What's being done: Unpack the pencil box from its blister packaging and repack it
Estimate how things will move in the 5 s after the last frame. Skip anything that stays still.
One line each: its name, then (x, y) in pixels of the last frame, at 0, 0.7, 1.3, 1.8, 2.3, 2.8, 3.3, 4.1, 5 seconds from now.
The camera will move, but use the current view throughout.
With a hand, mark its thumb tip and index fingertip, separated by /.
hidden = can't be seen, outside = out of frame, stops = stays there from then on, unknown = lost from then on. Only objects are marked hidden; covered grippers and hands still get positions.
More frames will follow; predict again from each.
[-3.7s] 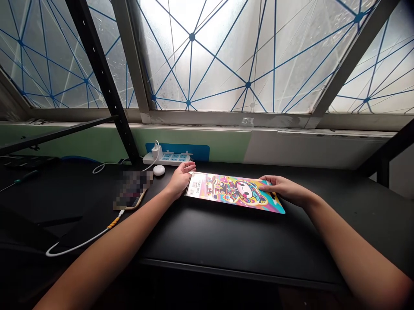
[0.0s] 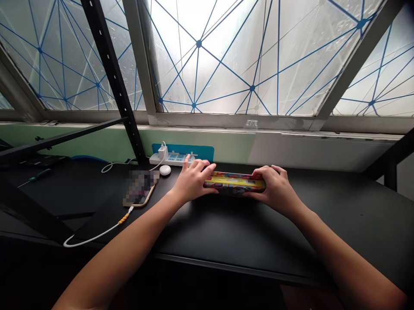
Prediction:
colorful printed backing card: (233, 176) (231, 187) (242, 189) (268, 190) (268, 194) (317, 219) (239, 217) (233, 211) (222, 207)
clear plastic blister tray: (233, 186) (217, 187) (204, 188) (213, 188) (212, 187) (216, 190) (225, 186) (225, 186) (221, 182)
green cartoon pencil box: (233, 184) hidden hidden (215, 188) (215, 188) (216, 189) (223, 185) (224, 183) (221, 181)
left hand: (217, 189)/(215, 168) (222, 205)/(219, 180) (221, 203)/(214, 177) (219, 204)/(214, 178) (225, 203)/(221, 180) (212, 189)/(214, 180) (213, 179)/(220, 178) (211, 184)/(212, 177) (208, 185)/(210, 179)
right hand: (246, 189)/(252, 177) (229, 209)/(222, 187) (251, 193)/(247, 191) (242, 199)/(235, 192) (227, 208)/(223, 183) (278, 206)/(264, 187) (196, 242)/(196, 212) (194, 213)/(191, 210) (230, 184)/(231, 177)

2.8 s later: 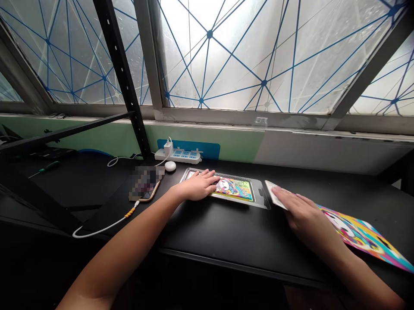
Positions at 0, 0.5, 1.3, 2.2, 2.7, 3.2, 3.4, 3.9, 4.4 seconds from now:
colorful printed backing card: (331, 224) (248, 218) (241, 211) (231, 190) stops
clear plastic blister tray: (224, 189) (235, 185) (234, 185) (230, 180) stops
green cartoon pencil box: (223, 188) (230, 184) (231, 182) (227, 180) (227, 180) (228, 170) (232, 192) (233, 210) (236, 209)
left hand: (219, 188)/(221, 179) (220, 178)/(228, 177) (217, 183)/(219, 175) (215, 183)/(216, 177) (215, 179)/(214, 167) (207, 175)/(208, 161) (205, 189)/(208, 180) (203, 219)/(201, 194) (202, 216)/(197, 185)
right hand: (289, 208)/(275, 188) (202, 240)/(202, 210) (200, 211)/(197, 208) (237, 183)/(238, 176) (237, 187)/(241, 176) (243, 177)/(246, 167) (258, 201)/(256, 189) (257, 234)/(256, 209) (261, 228)/(259, 206)

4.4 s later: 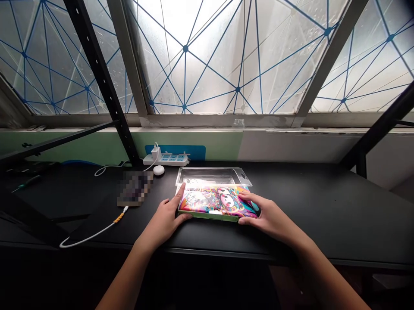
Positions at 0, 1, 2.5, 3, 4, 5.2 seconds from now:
colorful printed backing card: (214, 184) (214, 184) (214, 184) (214, 184) (214, 184) (213, 193)
green cartoon pencil box: (218, 202) (220, 207) (211, 198) (217, 205) (221, 188) (205, 172)
left hand: (189, 213)/(183, 185) (189, 214)/(187, 192) (185, 203)/(189, 189) (188, 209)/(187, 191) (191, 193)/(187, 172) (205, 178)/(202, 168)
right hand: (240, 216)/(238, 197) (248, 233)/(245, 203) (213, 185)/(210, 188) (252, 240)/(243, 210) (257, 196)/(254, 180) (218, 222)/(212, 198)

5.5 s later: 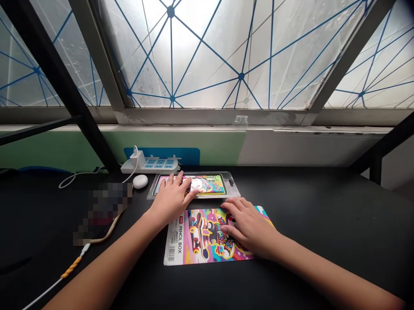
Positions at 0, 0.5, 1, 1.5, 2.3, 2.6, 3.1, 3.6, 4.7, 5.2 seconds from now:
colorful printed backing card: (219, 234) (239, 241) (269, 203) (278, 202) (266, 205) (261, 205) (218, 201) (220, 201) (206, 231) (215, 228)
clear plastic blister tray: (194, 185) (195, 186) (194, 193) (196, 195) (211, 195) (202, 197) hidden hidden (209, 212) (217, 210)
green cartoon pencil box: (193, 184) (193, 187) (191, 196) (192, 196) (206, 197) (200, 197) hidden hidden (217, 212) (221, 211)
left hand: (196, 191)/(191, 180) (196, 192)/(193, 180) (199, 197)/(194, 188) (198, 198)/(195, 184) (175, 168)/(182, 170) (172, 174)/(182, 166) (172, 170)/(176, 167) (180, 180)/(174, 173) (198, 216)/(201, 195) (203, 215)/(203, 191)
right hand: (222, 228)/(222, 213) (232, 208)/(241, 208) (256, 188)/(268, 196) (267, 186)/(284, 192) (259, 193)/(260, 193) (254, 194)/(251, 184) (209, 190)/(210, 176) (257, 188)/(253, 187) (260, 229)/(250, 212) (253, 213)/(244, 191)

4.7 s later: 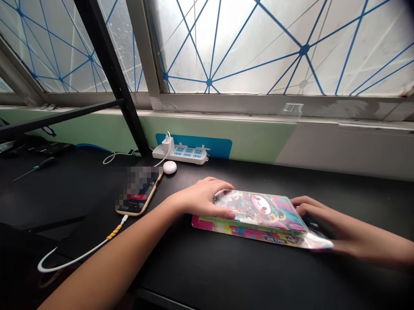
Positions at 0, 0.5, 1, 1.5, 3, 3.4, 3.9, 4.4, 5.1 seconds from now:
colorful printed backing card: (256, 234) (258, 233) (275, 187) (282, 187) (281, 209) (303, 209) (397, 245) (315, 286) (269, 233)
clear plastic blister tray: (252, 212) (256, 211) (267, 210) (271, 199) (223, 192) (217, 189) (243, 199) (250, 189) (250, 189)
green cartoon pencil box: (254, 213) (256, 212) (267, 210) (271, 198) hidden hidden (240, 197) (246, 188) (245, 189)
left hand: (235, 214)/(236, 191) (237, 213)/(236, 187) (243, 212)/(252, 174) (236, 194)/(248, 174) (245, 218)/(233, 179) (256, 217)/(242, 180) (236, 202)/(227, 182) (242, 194)/(233, 178) (237, 191)/(230, 177)
right hand: (312, 245)/(296, 221) (299, 224)/(286, 195) (307, 232)/(301, 201) (310, 220)/(309, 193) (283, 218)/(271, 208) (245, 233)/(237, 196) (336, 228)/(311, 210) (232, 277)/(218, 248) (218, 248)/(213, 228)

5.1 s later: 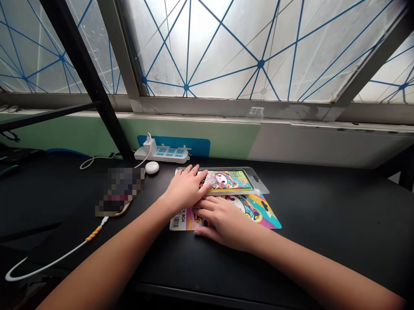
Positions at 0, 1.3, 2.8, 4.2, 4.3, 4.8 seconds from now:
colorful printed backing card: (228, 210) (213, 210) stops
clear plastic blister tray: (223, 181) (217, 180) (211, 181) stops
green cartoon pencil box: (219, 181) (215, 178) (223, 222) (226, 219) (225, 218) (227, 215)
left hand: (211, 184)/(207, 172) (208, 180)/(204, 168) (186, 236)/(184, 198) (186, 230)/(182, 208) (182, 224)/(182, 211) (186, 236)/(182, 229)
right hand: (194, 233)/(191, 217) (224, 182)/(228, 173) (255, 250)/(251, 216) (262, 243)/(261, 214) (262, 238)/(264, 211) (247, 210)/(245, 202)

